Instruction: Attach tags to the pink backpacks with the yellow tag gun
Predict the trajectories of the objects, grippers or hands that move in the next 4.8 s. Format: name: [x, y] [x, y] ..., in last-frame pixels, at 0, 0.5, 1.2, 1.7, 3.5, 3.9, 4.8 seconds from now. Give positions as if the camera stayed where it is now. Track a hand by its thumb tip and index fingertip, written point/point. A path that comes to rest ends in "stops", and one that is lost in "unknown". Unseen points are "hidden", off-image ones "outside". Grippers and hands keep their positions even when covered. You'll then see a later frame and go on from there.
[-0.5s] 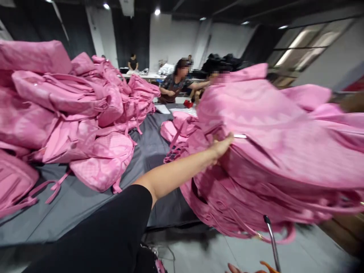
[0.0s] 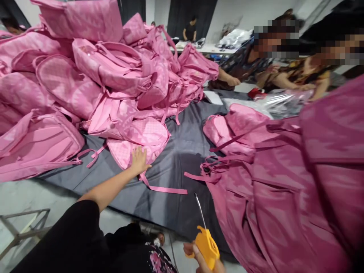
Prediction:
pink patterned backpack: [138, 143] [150, 167] [157, 176] [154, 184] hidden hidden [151, 163]
yellow gun tool with metal nozzle: hidden [198, 246] [201, 197] [171, 237] [164, 171] [162, 174] [105, 203]
left hand: [151, 166]/[146, 149] [154, 181]/[156, 178] unknown

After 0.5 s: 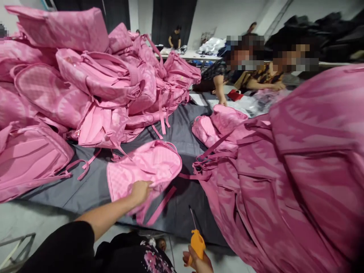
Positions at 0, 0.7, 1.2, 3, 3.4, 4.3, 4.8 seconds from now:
pink patterned backpack: [144, 171] [153, 180] [150, 188] hidden hidden [145, 167] [146, 166]
yellow gun tool with metal nozzle: [197, 244] [195, 195] [171, 240] [159, 174] [157, 177] [101, 214] [101, 214]
right hand: [186, 243]/[186, 248] [191, 198]/[191, 196] [167, 229]/[166, 223] [149, 170]/[154, 174] [145, 173]/[151, 179] [141, 163]/[144, 165] [142, 166]/[143, 169]

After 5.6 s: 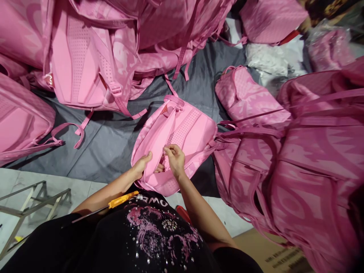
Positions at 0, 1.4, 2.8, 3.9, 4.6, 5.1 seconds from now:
pink patterned backpack: [172, 144] [174, 144] [179, 145] [176, 155] [175, 151] [183, 157]
yellow gun tool with metal nozzle: [121, 200] [121, 200] [124, 184] [212, 166] [219, 176] [238, 190]
left hand: [151, 152]/[162, 164] [153, 149]/[161, 164] [157, 133]/[167, 141] [162, 157]/[155, 147] [187, 199]/[190, 176] [183, 182]/[181, 172]
right hand: [165, 148]/[166, 149] [168, 147]/[168, 149] [135, 205]/[130, 194] [209, 186]/[211, 174] [225, 180]/[228, 173] [249, 207]/[246, 198]

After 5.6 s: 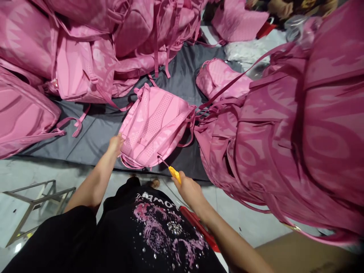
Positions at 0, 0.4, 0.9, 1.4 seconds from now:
yellow gun tool with metal nozzle: [175, 174] [171, 169] [168, 166] [172, 168]
right hand: [175, 178]/[180, 178] [170, 174]/[174, 175] [167, 171]/[170, 171] [169, 171]/[172, 171]

